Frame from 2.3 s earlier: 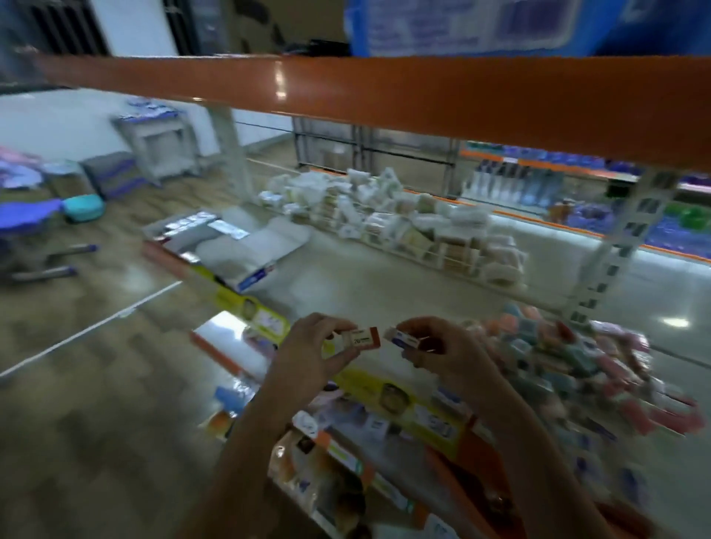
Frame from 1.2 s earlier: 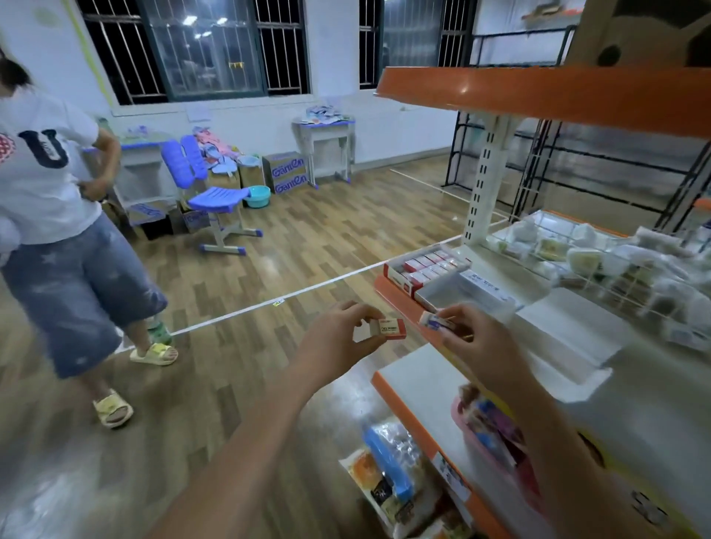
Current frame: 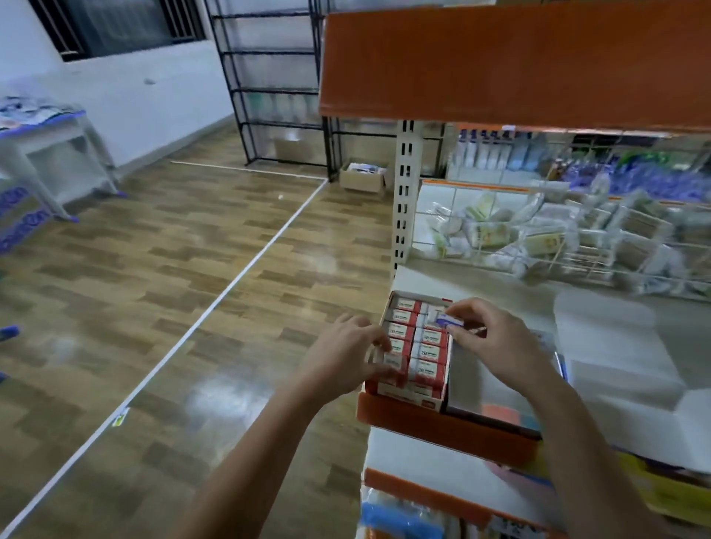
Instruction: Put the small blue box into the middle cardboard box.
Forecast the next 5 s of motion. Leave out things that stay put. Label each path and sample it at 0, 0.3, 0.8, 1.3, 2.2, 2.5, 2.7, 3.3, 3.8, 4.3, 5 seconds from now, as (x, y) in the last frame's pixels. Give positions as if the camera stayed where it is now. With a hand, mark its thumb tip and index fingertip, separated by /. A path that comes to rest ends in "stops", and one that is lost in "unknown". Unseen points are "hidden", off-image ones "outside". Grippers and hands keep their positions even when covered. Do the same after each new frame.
small navy and white box: (447, 320) (456, 326) (596, 366) (655, 435) hidden hidden hidden hidden hidden hidden hidden
left hand: (395, 361)/(393, 339) (394, 362)/(397, 340) (524, 365)/(524, 349) (595, 379)/(560, 395) (581, 377)/(557, 395) (666, 350)/(634, 344) outside outside outside outside outside
right hand: (447, 324)/(444, 312) (456, 330)/(453, 317) (596, 372)/(594, 358) (652, 431)/(640, 421) (622, 433)/(611, 429) (692, 400)/(679, 390) outside outside outside outside outside

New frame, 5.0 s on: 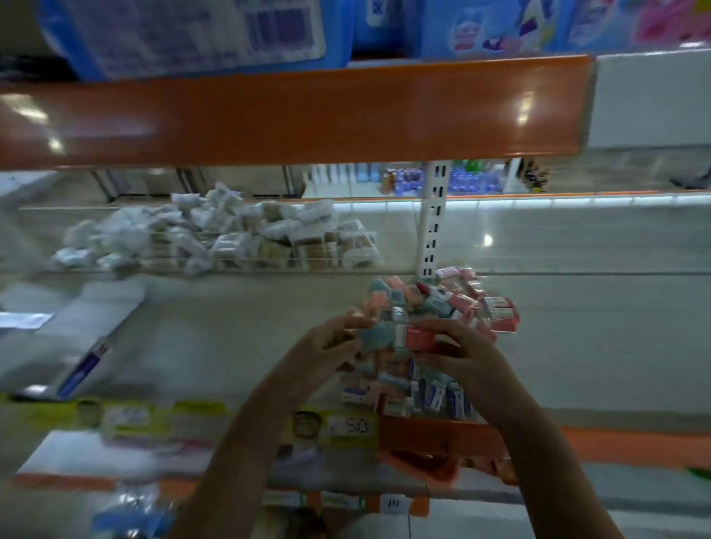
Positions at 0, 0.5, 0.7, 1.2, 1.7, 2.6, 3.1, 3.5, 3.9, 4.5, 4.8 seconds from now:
small light blue box: (375, 336) (192, 374) (65, 414) outside outside outside outside outside outside outside outside
small red and white box: (414, 338) (241, 364) (147, 386) outside outside outside outside outside outside hidden hidden
left hand: (362, 340)/(376, 325) (187, 396)/(190, 362) (61, 434)/(63, 397) outside outside outside outside outside outside outside outside
right hand: (416, 358)/(410, 328) (253, 357)/(244, 360) (159, 370)/(149, 394) outside outside outside outside outside outside outside/(3, 329) outside/(24, 335)

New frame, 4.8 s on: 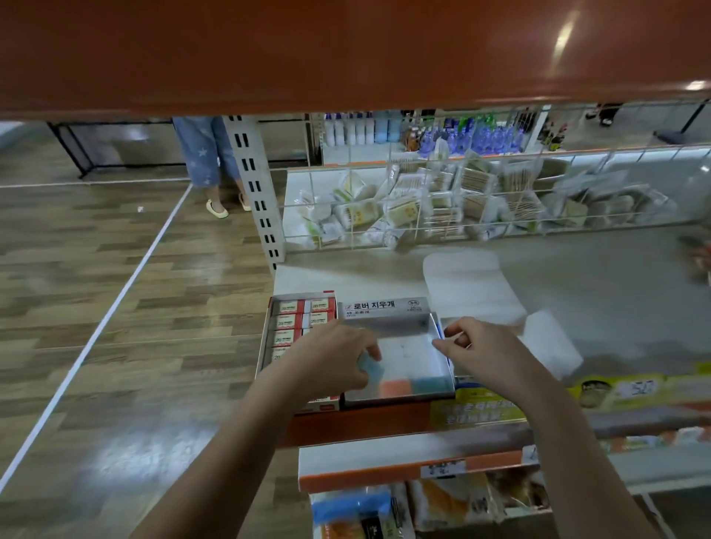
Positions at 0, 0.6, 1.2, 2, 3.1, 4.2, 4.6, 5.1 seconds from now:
small light blue box: (370, 368) (364, 391) (362, 388) (364, 390) hidden hidden hidden hidden
left hand: (372, 366)/(387, 347) (378, 364)/(378, 359) (374, 371)/(374, 363) (378, 369)/(377, 364) outside outside outside outside
right hand: (433, 334)/(440, 328) (434, 338)/(440, 329) (441, 341)/(441, 338) (445, 339)/(452, 345) outside outside outside outside

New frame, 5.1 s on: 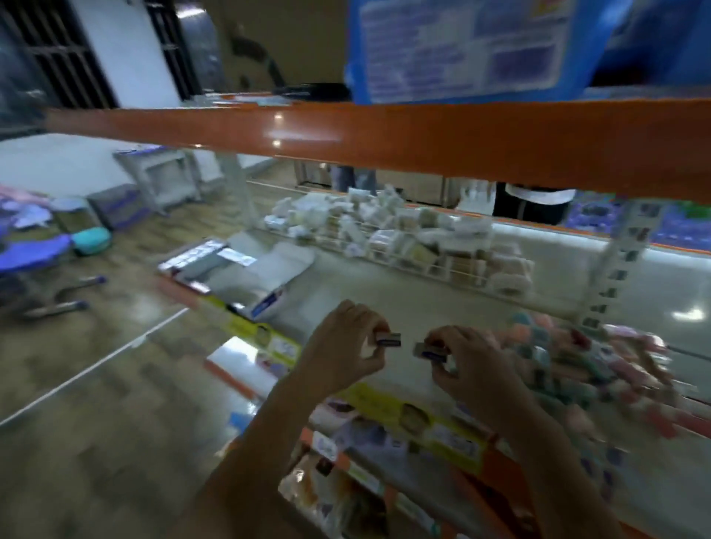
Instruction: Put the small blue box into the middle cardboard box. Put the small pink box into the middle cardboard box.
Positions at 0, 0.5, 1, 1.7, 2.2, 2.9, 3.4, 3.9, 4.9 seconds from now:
small navy and white box: (388, 339) (193, 329) (212, 288) (250, 278) (254, 282) (250, 284) (258, 297) (261, 310) hidden
small navy and white box: (430, 352) (229, 323) (237, 278) (248, 303) (253, 307) (253, 310) (250, 311) (250, 311) hidden
left hand: (378, 346)/(378, 340) (186, 334)/(195, 328) (209, 290)/(213, 282) (248, 276)/(257, 269) (254, 278)/(265, 273) (251, 279)/(263, 275) (258, 291)/(271, 289) (265, 298)/(273, 302) (478, 363)/(494, 343)
right hand: (430, 354)/(424, 335) (228, 330)/(235, 318) (243, 281)/(246, 277) (257, 298)/(265, 299) (262, 298)/(270, 300) (260, 300)/(266, 305) (271, 279)/(271, 279) (283, 291)/(278, 292) (527, 403)/(551, 389)

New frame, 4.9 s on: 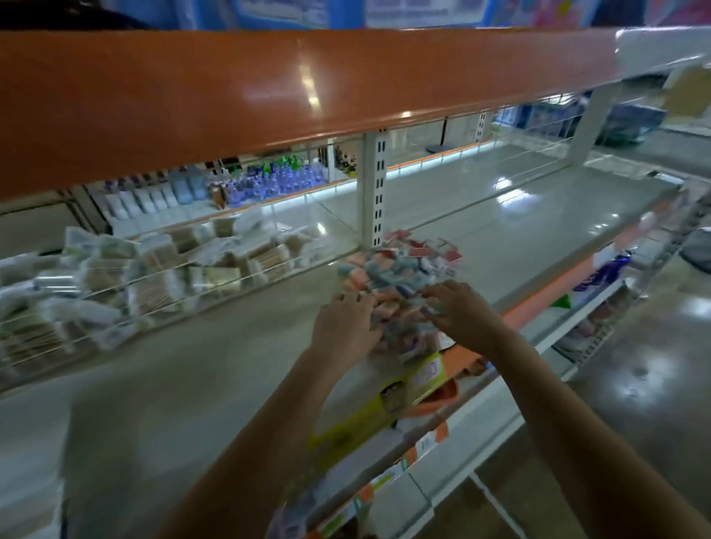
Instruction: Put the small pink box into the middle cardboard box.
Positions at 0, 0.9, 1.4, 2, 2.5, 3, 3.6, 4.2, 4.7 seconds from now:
small pink box: hidden hidden (369, 279) (217, 349) outside outside outside outside outside
small navy and white box: hidden (463, 286) (416, 284) (270, 332) outside outside outside hidden hidden
left hand: (380, 315)/(369, 294) (394, 293)/(377, 291) (357, 272)/(368, 271) (232, 360)/(225, 329) outside outside outside outside outside
right hand: (426, 309)/(423, 290) (463, 288)/(470, 288) (404, 289)/(400, 277) (259, 340)/(247, 323) outside outside outside outside outside

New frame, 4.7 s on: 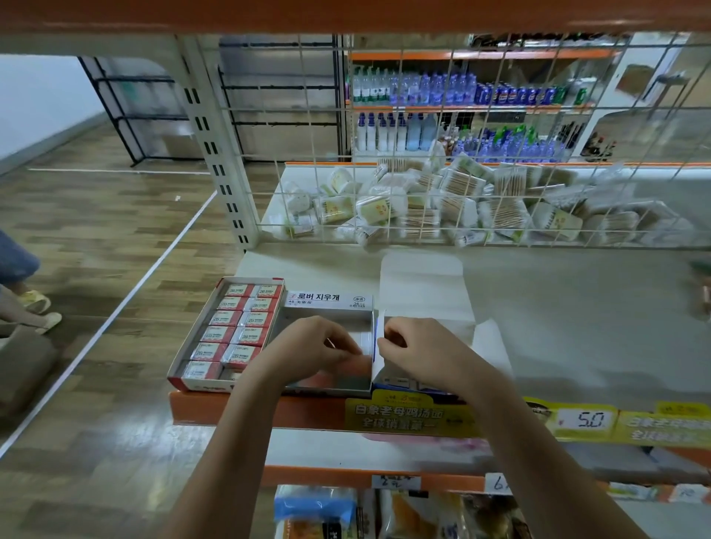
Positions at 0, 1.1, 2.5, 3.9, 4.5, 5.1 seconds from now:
small pink box: hidden hidden outside (325, 268) (292, 311) (286, 316)
small pink box: hidden hidden outside (369, 278) (326, 313) (323, 329)
left hand: (351, 352)/(363, 353) outside outside (314, 271)/(325, 249) (288, 316)/(284, 302) (287, 322)/(299, 302)
right hand: (380, 336)/(394, 352) outside outside (362, 295)/(357, 260) (321, 302)/(310, 290) (324, 328)/(318, 311)

